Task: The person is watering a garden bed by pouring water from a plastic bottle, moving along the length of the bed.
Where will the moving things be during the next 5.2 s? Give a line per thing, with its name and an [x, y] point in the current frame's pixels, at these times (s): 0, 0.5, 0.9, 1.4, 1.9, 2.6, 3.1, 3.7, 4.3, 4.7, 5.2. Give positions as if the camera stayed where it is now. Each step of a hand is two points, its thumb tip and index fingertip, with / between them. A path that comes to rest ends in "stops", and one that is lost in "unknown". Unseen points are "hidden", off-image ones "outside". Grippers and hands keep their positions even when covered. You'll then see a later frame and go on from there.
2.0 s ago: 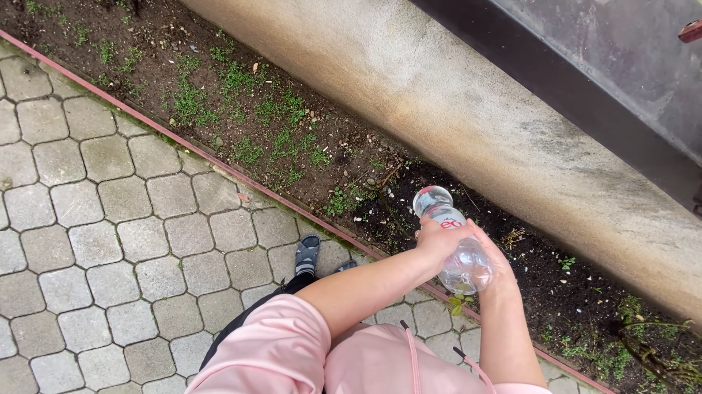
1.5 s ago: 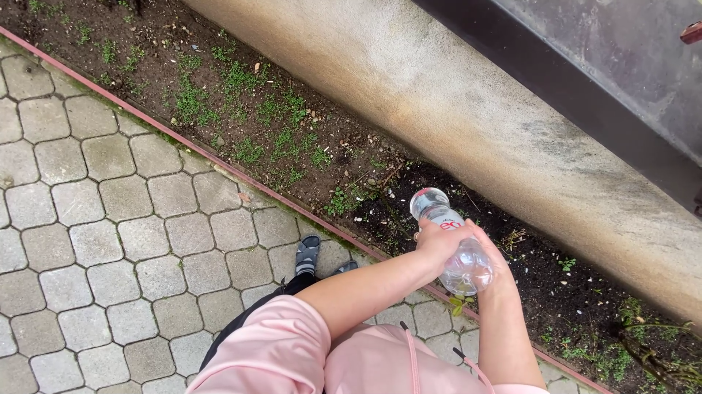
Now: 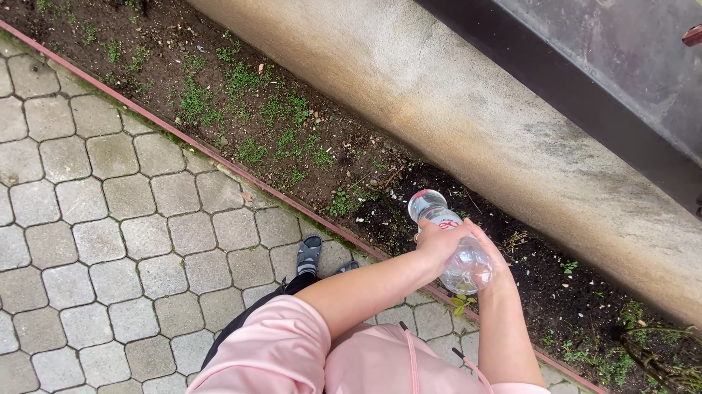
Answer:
clear plastic bottle with red cap: [454, 244] [453, 245] [456, 232] [482, 219] [485, 226] [484, 222] [466, 221] [475, 228] [479, 231] [478, 226] [477, 222]
left hand: [484, 224]/[432, 225] [483, 227]/[428, 225] [497, 211]/[463, 212] [512, 239]/[494, 189] [506, 233]/[503, 197] [500, 242]/[513, 201] [479, 245]/[487, 201] [491, 248]/[499, 207] [487, 248]/[495, 208] [486, 246]/[496, 205] [486, 241]/[496, 202]
right hand: [461, 219]/[452, 230] [463, 220]/[451, 232] [473, 205]/[456, 209] [490, 195]/[470, 192] [505, 202]/[481, 194] [512, 199]/[485, 187] [489, 198]/[465, 191] [496, 201]/[477, 192] [507, 205]/[480, 198] [505, 201]/[478, 196] [502, 196]/[476, 191]

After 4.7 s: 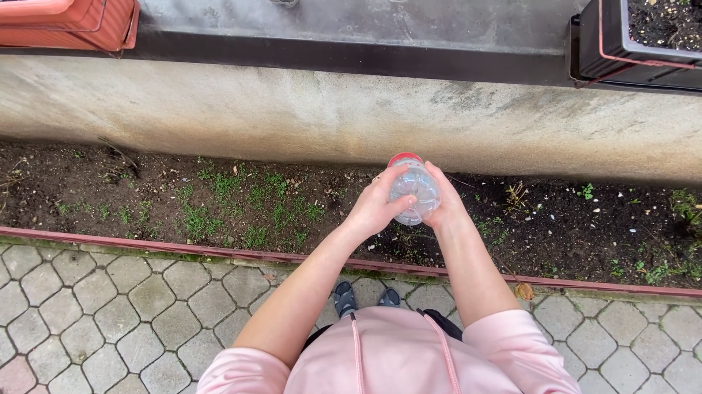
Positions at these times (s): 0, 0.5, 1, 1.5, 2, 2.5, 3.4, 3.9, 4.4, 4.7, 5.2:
clear plastic bottle with red cap: [411, 190] [411, 188] [409, 191] [419, 202] [414, 217] [410, 209] [410, 202] [414, 201] [402, 216] [406, 224] [422, 225]
left hand: [413, 200]/[408, 167] [413, 196]/[407, 164] [413, 206]/[412, 174] [379, 182]/[378, 185] [427, 197]/[397, 212] [422, 190]/[391, 208] [416, 185]/[382, 205] [418, 185]/[384, 201] [397, 165]/[394, 198] [397, 191]/[403, 208] [407, 191]/[403, 217]
right hand: [425, 162]/[406, 169] [424, 159]/[405, 166] [422, 162]/[399, 173] [421, 175]/[411, 187] [415, 188]/[411, 207] [403, 181]/[404, 204] [401, 176]/[403, 200] [417, 176]/[414, 198] [379, 223]/[410, 193] [396, 195]/[419, 195] [417, 201]/[415, 215]

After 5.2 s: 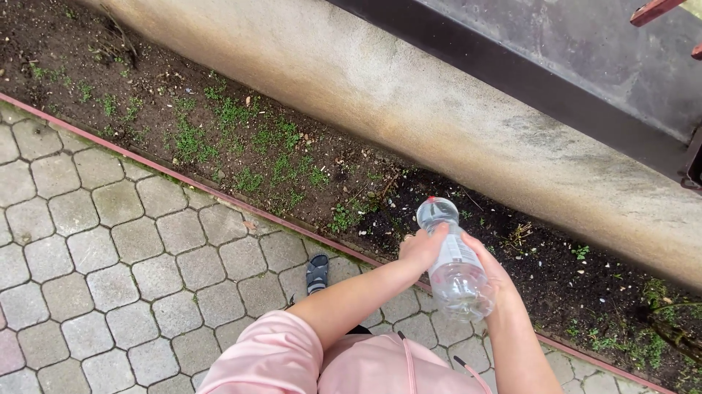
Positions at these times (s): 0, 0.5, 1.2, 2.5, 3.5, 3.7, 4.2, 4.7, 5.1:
clear plastic bottle with red cap: [454, 260] [461, 242] [465, 240] [475, 227] [462, 221] [450, 218] [455, 215] [452, 209] [465, 206]
left hand: [458, 224]/[433, 240] [466, 224]/[430, 218] [472, 226]/[435, 220] [404, 153]/[393, 160] [381, 165]/[370, 166] [373, 165]/[362, 165] [344, 158]/[337, 154] [355, 164]/[340, 157] [359, 173]/[343, 165]
right hand: [460, 235]/[447, 243] [466, 211]/[456, 224] [465, 206]/[450, 221] [487, 206]/[459, 209] [482, 200]/[454, 196] [472, 195]/[445, 193] [476, 198]/[447, 190] [477, 196]/[446, 187] [490, 192]/[457, 191]

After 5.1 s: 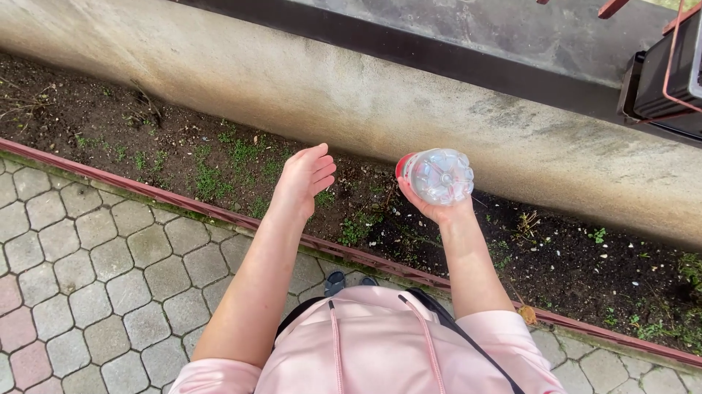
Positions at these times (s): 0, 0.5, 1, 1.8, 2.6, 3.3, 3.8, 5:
clear plastic bottle with red cap: [435, 176] [438, 177] [416, 178] [419, 246] [414, 242] [418, 245] [420, 249] [417, 253]
left hand: [327, 145]/[321, 150] [323, 147]/[319, 153] [332, 132]/[329, 142] [315, 137]/[316, 147] [310, 133]/[312, 146] [316, 134]/[317, 145] [323, 134]/[323, 145] [324, 138]/[322, 148]
right hand: [453, 159]/[426, 164] [453, 162]/[427, 165] [433, 157]/[407, 161] [389, 243]/[413, 229] [382, 233]/[410, 236] [392, 233]/[412, 237] [399, 235]/[418, 240] [391, 238]/[408, 247]

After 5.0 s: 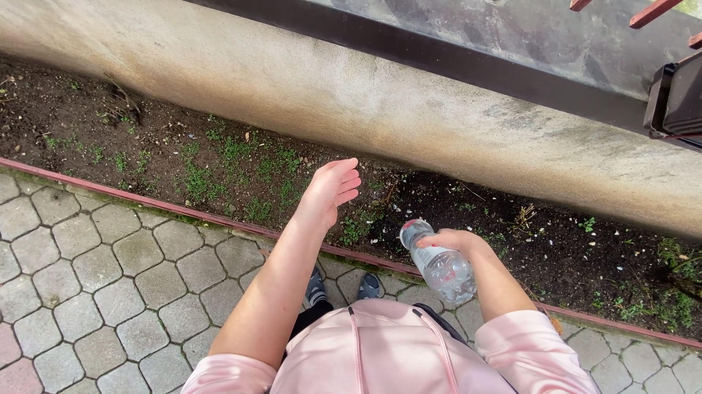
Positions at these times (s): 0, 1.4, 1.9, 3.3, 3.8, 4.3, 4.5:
clear plastic bottle with red cap: [439, 263] [440, 262] [436, 261] [392, 236] [396, 245] stops
left hand: [358, 159]/[347, 164] [358, 158]/[349, 163] [359, 157]/[350, 162] [396, 205]/[391, 220] [412, 224]/[395, 234] [412, 225]/[388, 233] [421, 226]/[392, 233]
right hand: [413, 249]/[427, 255] [416, 248]/[431, 250] [415, 247]/[432, 249] [378, 213]/[394, 208] [401, 218]/[405, 230] [400, 223]/[405, 232] [396, 218]/[399, 230]

